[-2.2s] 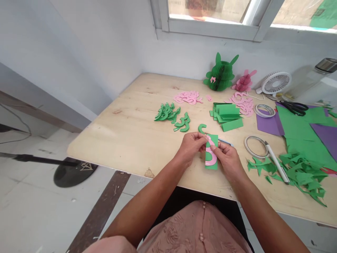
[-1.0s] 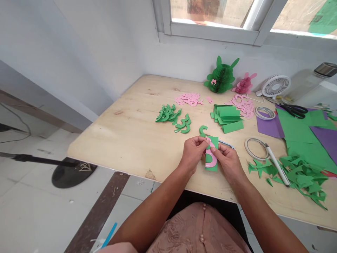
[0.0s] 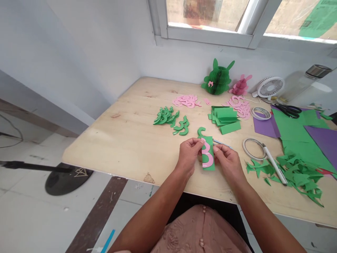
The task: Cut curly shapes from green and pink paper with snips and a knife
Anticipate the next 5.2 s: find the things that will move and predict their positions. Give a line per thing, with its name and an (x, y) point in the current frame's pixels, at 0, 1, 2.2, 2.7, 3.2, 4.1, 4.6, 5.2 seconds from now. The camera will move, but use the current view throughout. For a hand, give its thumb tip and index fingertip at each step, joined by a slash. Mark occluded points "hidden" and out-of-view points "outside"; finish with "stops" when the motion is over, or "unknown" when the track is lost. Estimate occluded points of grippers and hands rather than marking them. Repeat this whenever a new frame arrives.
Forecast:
small thread snips with blue handle: (216, 142) (220, 149) (215, 153) stops
right hand: (212, 146)/(211, 152) (222, 153)/(222, 152) (217, 153)/(211, 159) (214, 153)/(217, 165) (214, 153)/(219, 165) (214, 153)/(215, 164) stops

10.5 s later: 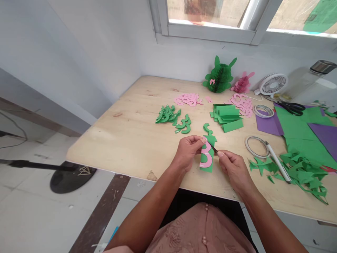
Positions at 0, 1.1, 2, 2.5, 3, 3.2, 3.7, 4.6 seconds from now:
green paper rectangle with pink curly template: (207, 154) (207, 153) (211, 156) (210, 155) (204, 155) (203, 158) (207, 164) (214, 167)
small thread snips with blue handle: (216, 151) (216, 152) (218, 153) (218, 154) (229, 160) (231, 157) (229, 159) (222, 167)
left hand: (210, 140)/(206, 143) (209, 139)/(205, 143) (211, 142)/(207, 146) (210, 141)/(205, 146) (208, 139)/(203, 144) (209, 144)/(203, 148) (215, 149)/(209, 153) (217, 151)/(211, 154)
right hand: (217, 152)/(215, 160) (218, 153)/(221, 165) (218, 154)/(216, 163) (218, 154)/(219, 165) (231, 162)/(224, 163) (233, 160)/(225, 159) (231, 160)/(223, 160) (226, 168)/(221, 179)

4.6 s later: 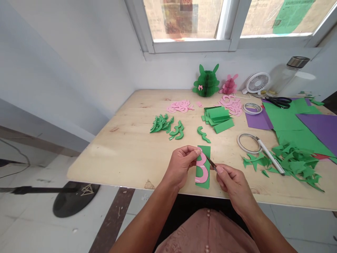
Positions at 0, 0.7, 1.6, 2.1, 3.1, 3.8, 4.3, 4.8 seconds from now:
green paper rectangle with pink curly template: (203, 167) (207, 168) (208, 169) (211, 167) (212, 165) (213, 165) (214, 164) (216, 164)
small thread snips with blue handle: (214, 166) (215, 164) (216, 163) (218, 162) (218, 158) (218, 157) (220, 158) (221, 157)
left hand: (204, 151)/(200, 155) (206, 152)/(204, 156) (206, 152)/(204, 156) (206, 152)/(204, 156) (206, 150)/(206, 154) (206, 150)/(207, 155) (207, 150)/(208, 155) (208, 150)/(209, 154)
right hand: (216, 167)/(214, 178) (215, 166)/(209, 170) (215, 165)/(208, 166) (215, 164)/(208, 163) (214, 160)/(208, 157) stops

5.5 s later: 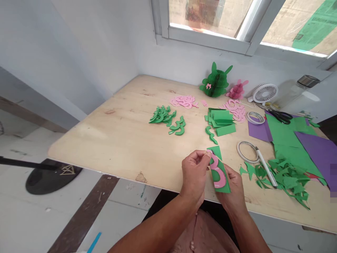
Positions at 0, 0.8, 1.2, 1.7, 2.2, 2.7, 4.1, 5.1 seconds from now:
green paper rectangle with pink curly template: (218, 169) (217, 171) (218, 171) (218, 171) (215, 171) (215, 171) (209, 173) (210, 172)
right hand: (215, 166)/(209, 165) (220, 166)/(210, 163) (220, 165)/(211, 162) (220, 165)/(211, 162) (220, 167)/(212, 171) (221, 166)/(214, 172) (223, 165)/(225, 183) (221, 164)/(223, 182)

